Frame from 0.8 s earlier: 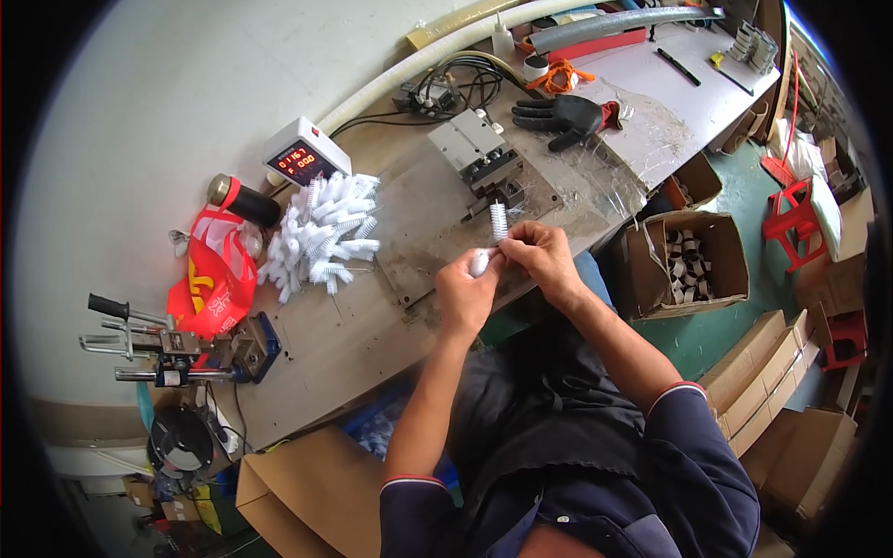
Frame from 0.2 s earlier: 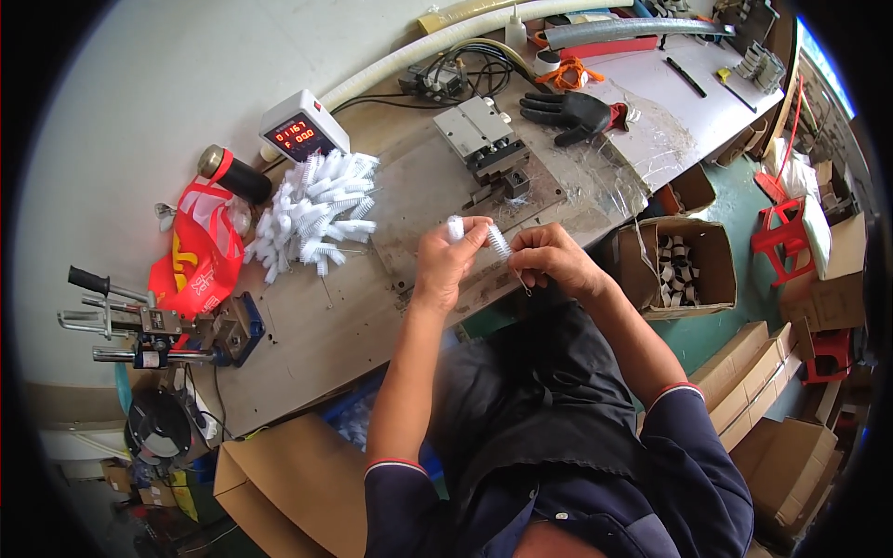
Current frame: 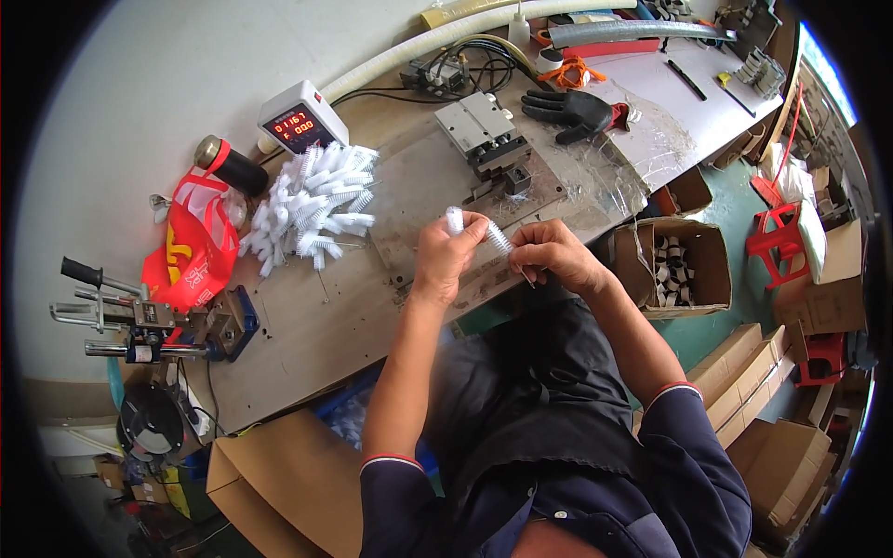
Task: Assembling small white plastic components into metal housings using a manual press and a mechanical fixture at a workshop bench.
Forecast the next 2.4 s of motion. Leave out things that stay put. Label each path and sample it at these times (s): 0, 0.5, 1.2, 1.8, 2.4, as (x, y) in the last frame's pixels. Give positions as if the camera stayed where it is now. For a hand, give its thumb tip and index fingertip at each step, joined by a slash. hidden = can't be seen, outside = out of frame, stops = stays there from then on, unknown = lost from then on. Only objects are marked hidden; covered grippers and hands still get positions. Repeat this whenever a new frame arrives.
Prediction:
white bristle brush with wire stem: (498, 239) (507, 195) (513, 185) (503, 179) (498, 181)
white bristle brush with wire stem: (455, 220) (406, 203) (410, 205) (416, 209) (463, 211)
left hand: (484, 222)/(487, 223) (424, 193)/(424, 193) (422, 197)/(422, 193) (428, 200)/(428, 197) (465, 210)/(462, 202)
right hand: (514, 256)/(514, 263) (521, 211)/(525, 214) (523, 199)/(529, 204) stops

